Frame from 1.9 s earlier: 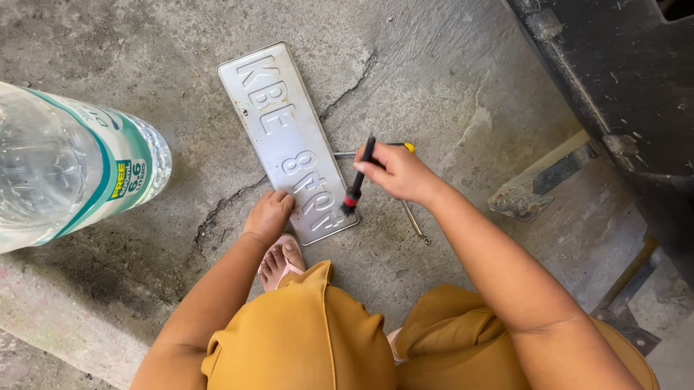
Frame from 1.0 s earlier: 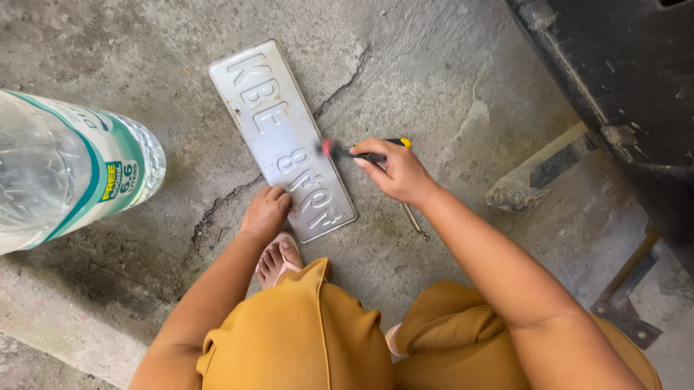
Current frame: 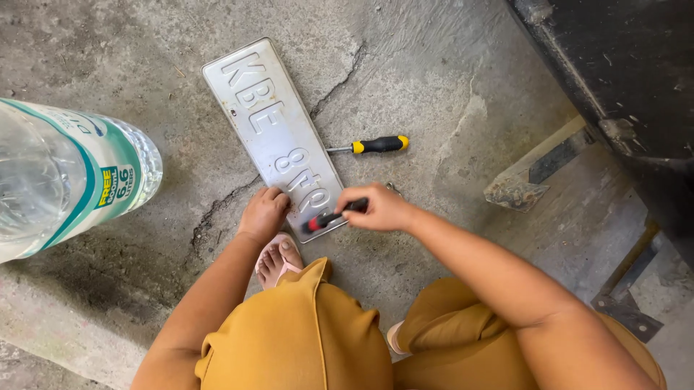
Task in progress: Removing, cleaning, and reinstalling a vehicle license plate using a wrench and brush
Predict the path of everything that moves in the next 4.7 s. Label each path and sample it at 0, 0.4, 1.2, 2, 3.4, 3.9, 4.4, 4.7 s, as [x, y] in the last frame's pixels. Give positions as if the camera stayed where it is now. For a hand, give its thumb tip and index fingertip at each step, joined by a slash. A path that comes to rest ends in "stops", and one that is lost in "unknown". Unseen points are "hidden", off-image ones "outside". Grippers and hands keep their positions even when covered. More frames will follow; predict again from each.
black detailing brush with red collar: [334, 214] [358, 202] [320, 195] [325, 115] [291, 69] [313, 98] [330, 134] [331, 115]
right hand: [345, 214]/[338, 210] [350, 212]/[351, 207] [327, 197]/[322, 193] [326, 98]/[331, 102] [291, 73]/[289, 70] [306, 89]/[314, 92] [326, 135]/[330, 131] [330, 108]/[329, 109]

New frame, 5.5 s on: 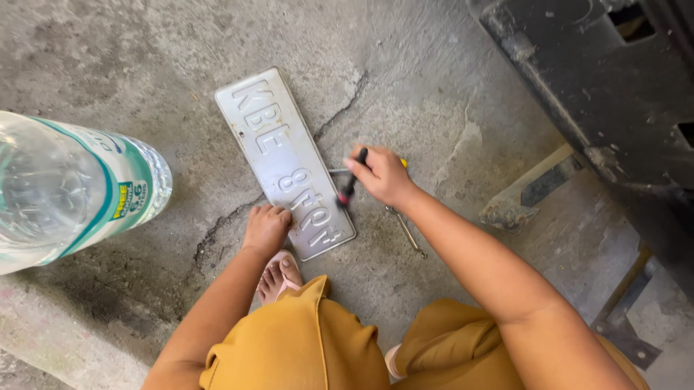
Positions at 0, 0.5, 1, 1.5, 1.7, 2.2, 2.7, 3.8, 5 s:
black detailing brush with red collar: [352, 178] [345, 177] [348, 161] [327, 137] [327, 172] [318, 170] [391, 175] [567, 143] [530, 103]
left hand: [291, 225]/[286, 225] [292, 221]/[287, 223] [292, 222]/[286, 225] [292, 226]/[288, 225] [293, 223]/[287, 224] [293, 221]/[286, 224] [293, 231]/[287, 221] [392, 326]/[423, 293] [399, 299]/[420, 257]
right hand: [349, 163]/[351, 164] [341, 164]/[342, 165] [349, 154]/[348, 156] [339, 148]/[331, 144] [332, 184]/[334, 182] [328, 184]/[321, 171] [387, 182]/[401, 181] [568, 146]/[571, 173] [517, 121]/[519, 118]

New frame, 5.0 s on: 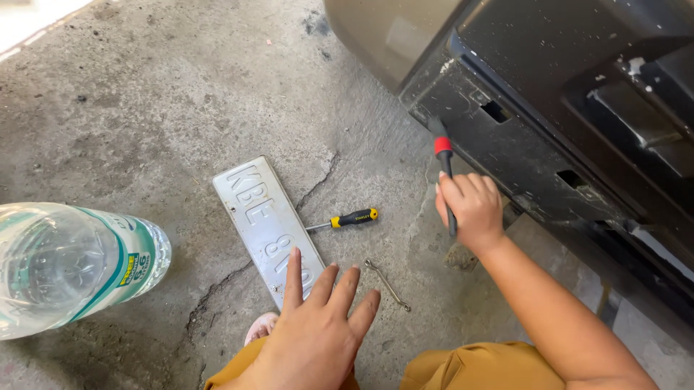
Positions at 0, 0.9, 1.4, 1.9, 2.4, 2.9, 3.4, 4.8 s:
black detailing brush with red collar: [447, 171] [448, 179] [497, 156] [456, 184] [455, 123] [420, 139] [407, 143] [601, 292]
left hand: [360, 325]/[373, 289] [368, 325]/[386, 296] [379, 340]/[401, 320] [400, 349]/[416, 331] [420, 379]/[411, 386] [435, 381]/[432, 376] [430, 369]/[422, 368] [398, 325]/[430, 316]
right hand: [441, 184]/[442, 182] [440, 184]/[444, 179] [481, 192]/[493, 177] [454, 193]/[452, 182] [445, 153]/[449, 136] [409, 155]/[416, 152] [398, 147]/[406, 159] [604, 308]/[605, 322]

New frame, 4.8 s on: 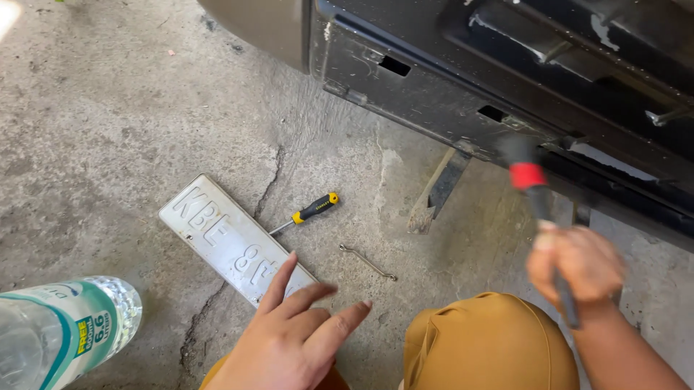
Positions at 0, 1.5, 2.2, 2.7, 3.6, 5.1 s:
black detailing brush with red collar: [543, 222] [510, 223] [518, 218] [519, 217] [443, 186] [406, 181]
left hand: [331, 324]/[364, 304] [332, 303]/[350, 265] [330, 302]/[352, 274] [326, 304]/[346, 277] [325, 305]/[345, 274] [326, 327]/[356, 295]
right hand: [549, 237]/[552, 250] [505, 230]/[508, 231] [514, 222]/[519, 224] [516, 218]/[522, 234] [434, 207]/[441, 195] [395, 195]/[401, 199]

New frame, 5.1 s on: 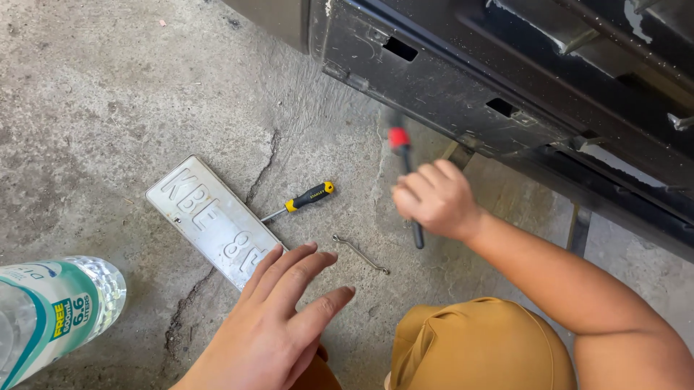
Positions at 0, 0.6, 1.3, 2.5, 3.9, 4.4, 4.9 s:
black detailing brush with red collar: [408, 173] [399, 140] [386, 121] outside hidden outside outside
left hand: [314, 324]/[348, 293] [307, 324]/[336, 294] [299, 340]/[326, 293] [306, 301]/[318, 281] [287, 280]/[295, 253] [286, 283]/[294, 259] [292, 282]/[303, 258]
right hand: [394, 188]/[401, 193] [397, 156]/[409, 171] [386, 135]/[398, 139] outside unknown

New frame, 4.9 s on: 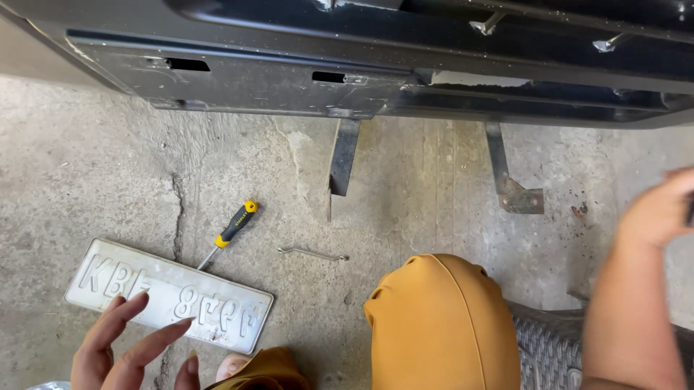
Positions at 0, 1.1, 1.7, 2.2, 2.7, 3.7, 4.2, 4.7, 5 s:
black detailing brush with red collar: [690, 211] [585, 157] hidden hidden outside hidden hidden [515, 49] [275, 136]
left hand: [185, 352]/[181, 327] [190, 347]/[190, 320] [220, 352]/[199, 309] [174, 348]/[170, 317] [167, 350]/[166, 326] [166, 375]/[167, 349] outside/[101, 359] [177, 318]/[119, 273] [155, 343]/[141, 278]
right hand: [680, 174]/outside [589, 177]/[586, 183] unknown

